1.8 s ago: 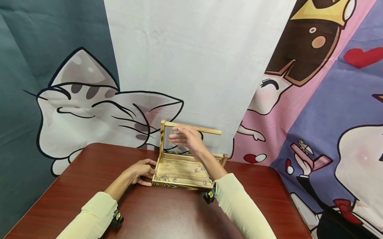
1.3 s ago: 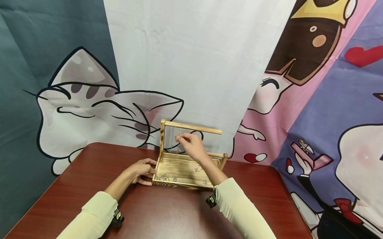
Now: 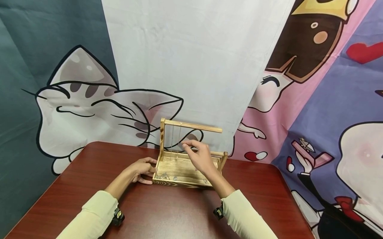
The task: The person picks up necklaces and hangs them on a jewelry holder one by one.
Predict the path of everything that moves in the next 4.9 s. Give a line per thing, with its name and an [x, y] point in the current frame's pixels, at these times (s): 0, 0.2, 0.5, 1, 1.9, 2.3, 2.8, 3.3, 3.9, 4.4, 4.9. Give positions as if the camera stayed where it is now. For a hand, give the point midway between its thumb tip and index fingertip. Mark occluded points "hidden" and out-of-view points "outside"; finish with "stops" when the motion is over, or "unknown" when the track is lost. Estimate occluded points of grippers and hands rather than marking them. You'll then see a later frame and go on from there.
pastel beaded necklace: [202, 168] [202, 168] [202, 168] [202, 168] [205, 165] [205, 166] [201, 165] [194, 164] [189, 164] stops
right hand: [181, 145] [178, 150] [177, 156] [181, 162] [190, 167] [189, 168] [182, 168] [171, 169] [167, 167] [169, 167] [180, 166]

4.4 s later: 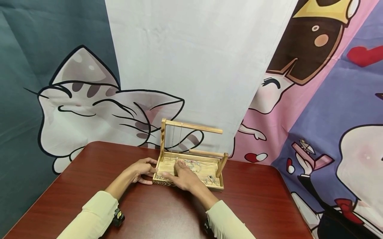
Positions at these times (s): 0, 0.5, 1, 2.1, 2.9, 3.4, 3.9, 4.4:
right hand: [170, 167] [180, 167] [193, 169] [196, 166] [196, 159] [191, 159] stops

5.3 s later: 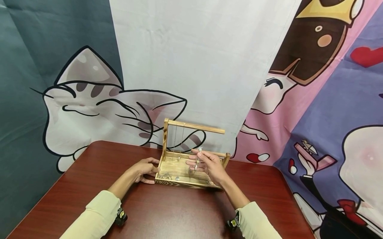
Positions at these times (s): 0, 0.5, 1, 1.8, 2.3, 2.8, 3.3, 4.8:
pastel beaded necklace: [197, 162] [201, 157] [206, 151] [217, 138] [225, 127] [230, 121] [232, 121] [207, 135]
right hand: [194, 152] [198, 144] [205, 135] [218, 121] [227, 108] [233, 101] [236, 101] [207, 119]

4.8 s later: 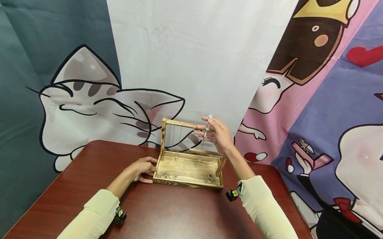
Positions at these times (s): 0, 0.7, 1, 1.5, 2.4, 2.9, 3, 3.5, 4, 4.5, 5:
pastel beaded necklace: [205, 135] [191, 140] stops
right hand: [205, 119] [187, 127] [185, 131] [184, 136] [190, 137] [191, 140] [190, 141] [181, 152] [170, 166] [158, 178] [157, 180]

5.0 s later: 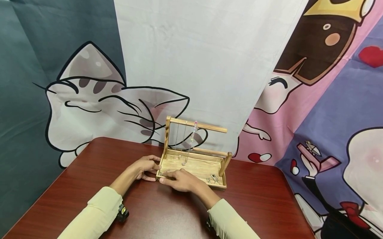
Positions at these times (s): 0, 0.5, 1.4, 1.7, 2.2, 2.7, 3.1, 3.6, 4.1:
silver chain necklace with charms: [165, 174] [169, 173] [182, 172] [184, 174] stops
right hand: [160, 179] [161, 183] [177, 179] [183, 178] [183, 175] [192, 171] [192, 170] stops

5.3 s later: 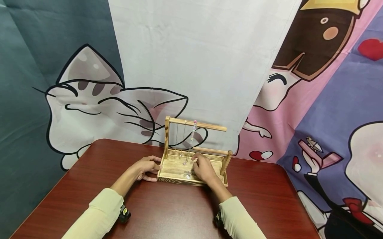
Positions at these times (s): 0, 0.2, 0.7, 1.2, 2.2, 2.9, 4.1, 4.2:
silver chain necklace with charms: [189, 171] [189, 171] [189, 171] [189, 169] [196, 162] [203, 154] [219, 134] [221, 132]
right hand: [193, 162] [191, 162] [191, 164] [188, 157] [196, 143] [202, 133] [224, 109] [227, 107]

